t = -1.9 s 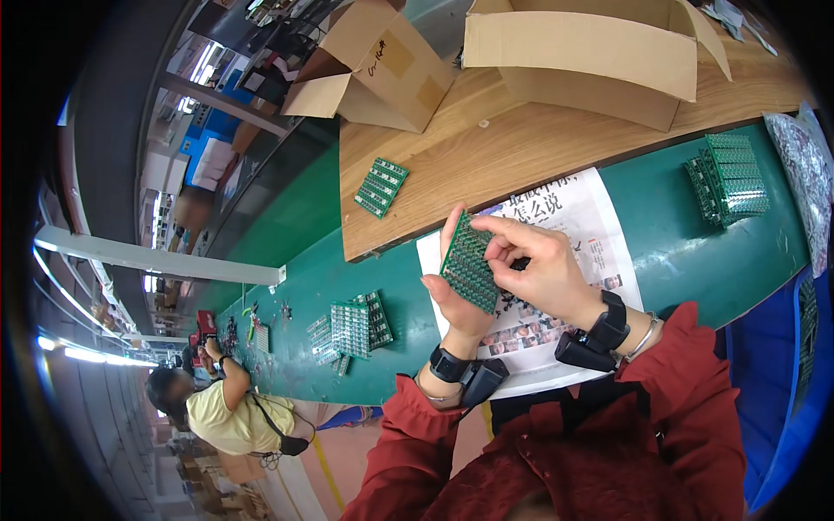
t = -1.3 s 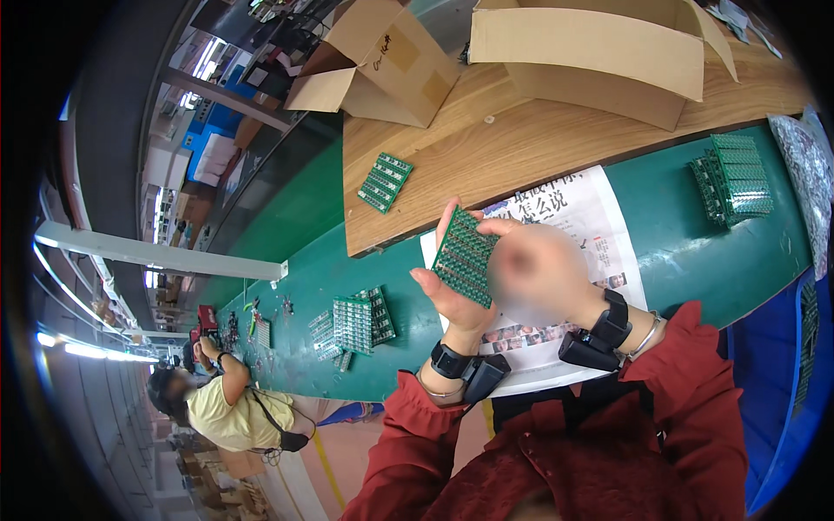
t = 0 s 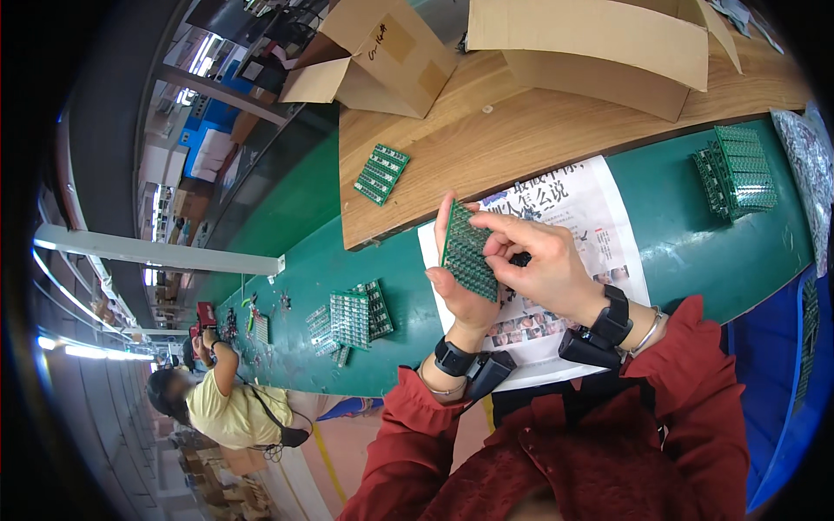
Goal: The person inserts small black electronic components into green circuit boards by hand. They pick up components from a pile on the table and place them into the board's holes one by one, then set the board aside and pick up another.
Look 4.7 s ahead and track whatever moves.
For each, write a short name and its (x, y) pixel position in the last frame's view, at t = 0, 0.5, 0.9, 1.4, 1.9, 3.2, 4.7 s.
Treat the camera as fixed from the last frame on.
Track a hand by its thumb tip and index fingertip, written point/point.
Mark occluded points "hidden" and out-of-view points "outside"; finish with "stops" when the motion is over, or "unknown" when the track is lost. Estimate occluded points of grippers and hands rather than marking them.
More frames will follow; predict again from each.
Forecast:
green circuit board: (469, 251) (479, 252) (477, 249) (487, 255) (485, 253) (475, 250) (465, 246)
left hand: (413, 277)/(450, 196) (436, 277)/(469, 193) (430, 273)/(462, 192) (465, 280)/(472, 193) (456, 274)/(472, 193) (425, 275)/(470, 192) (404, 261)/(453, 189)
right hand: (496, 260)/(477, 224) (495, 252)/(482, 212) (500, 247)/(487, 209) (499, 243)/(487, 201) (498, 246)/(485, 200) (489, 256)/(474, 209) (497, 263)/(474, 232)

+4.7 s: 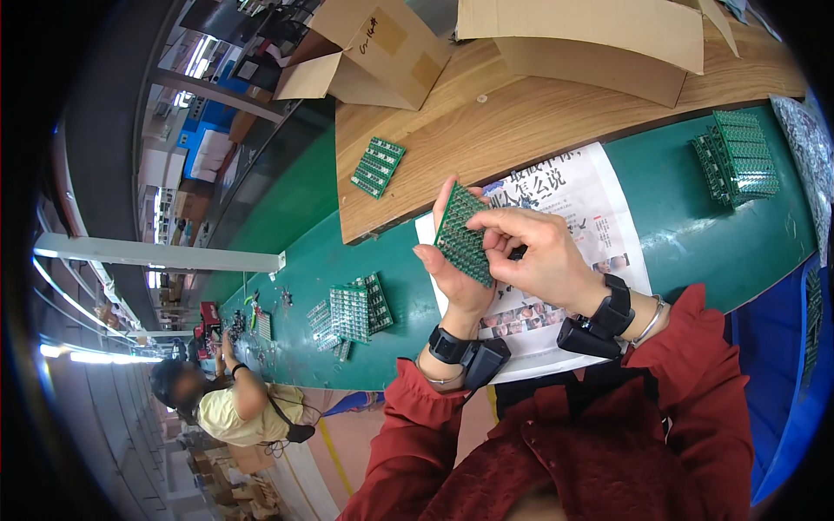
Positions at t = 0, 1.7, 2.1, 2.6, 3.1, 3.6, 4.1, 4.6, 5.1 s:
left hand: (402, 252)/(451, 179) (396, 249)/(435, 180) (410, 256)/(448, 178) (433, 266)/(456, 176) (450, 269)/(459, 176) (447, 271)/(457, 178) (425, 257)/(464, 174) (443, 259)/(460, 172) (432, 256)/(462, 173)
right hand: (496, 252)/(473, 221) (494, 256)/(473, 224) (492, 255)/(472, 224) (489, 249)/(471, 204) (492, 247)/(474, 200) (498, 248)/(482, 215) (497, 236)/(482, 197) (486, 247)/(472, 202) (486, 251)/(466, 215)

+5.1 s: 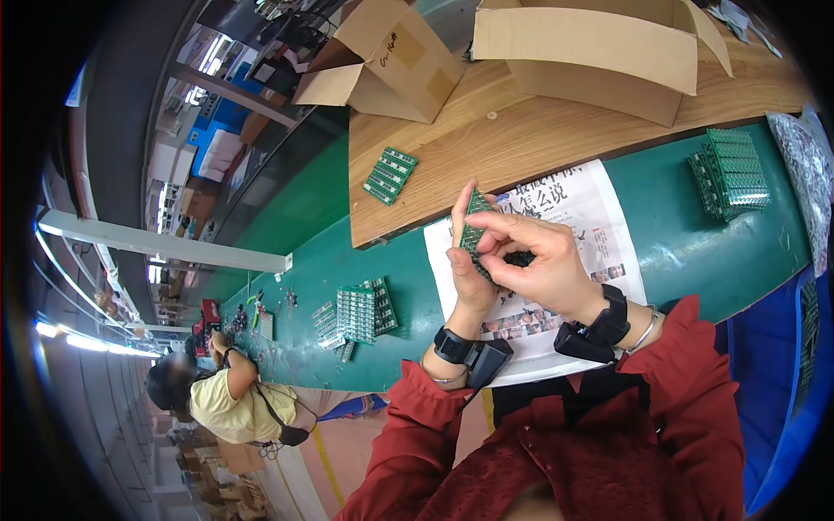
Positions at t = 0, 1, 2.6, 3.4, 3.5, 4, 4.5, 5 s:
green circuit board: (476, 236) (468, 234) (454, 234) (459, 231) (458, 232) (464, 229) (470, 225) (476, 224)
left hand: (441, 258)/(470, 185) (415, 245)/(461, 185) (393, 243)/(432, 189) (416, 249)/(443, 189) (419, 249)/(441, 189) (438, 249)/(451, 187) (445, 244)/(454, 187) (467, 254)/(468, 184)
right hand: (491, 257)/(474, 222) (492, 263)/(475, 240) (494, 260)/(476, 228) (492, 266)/(473, 237) (492, 266)/(473, 237) (490, 262)/(473, 226) (490, 255)/(477, 215) (493, 250)/(483, 207)

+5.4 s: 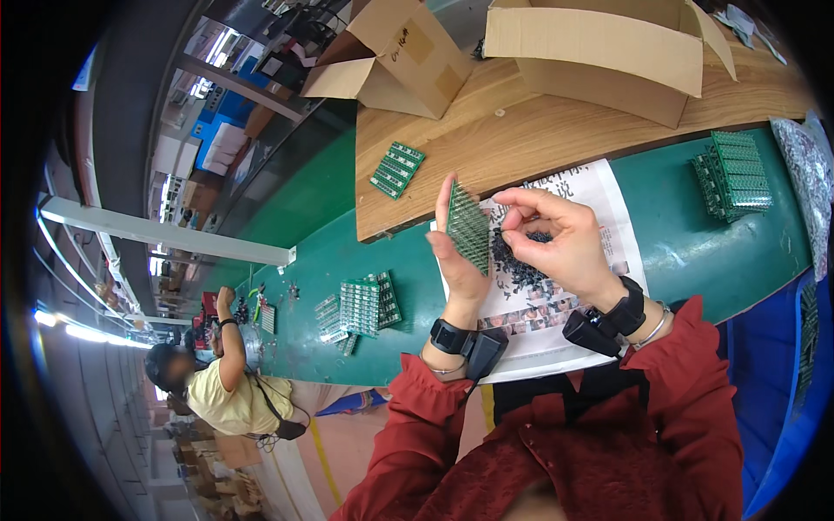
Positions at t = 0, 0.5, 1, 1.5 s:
green circuit board: (468, 228) (491, 218) (526, 204) (694, 216)
left hand: (423, 237)/(451, 179) (439, 237)/(468, 177) (474, 215)/(445, 179) (485, 208)/(444, 180)
right hand: (510, 237)/(496, 202) (494, 263)/(496, 177) (521, 249)/(513, 154) (707, 258)/(682, 162)

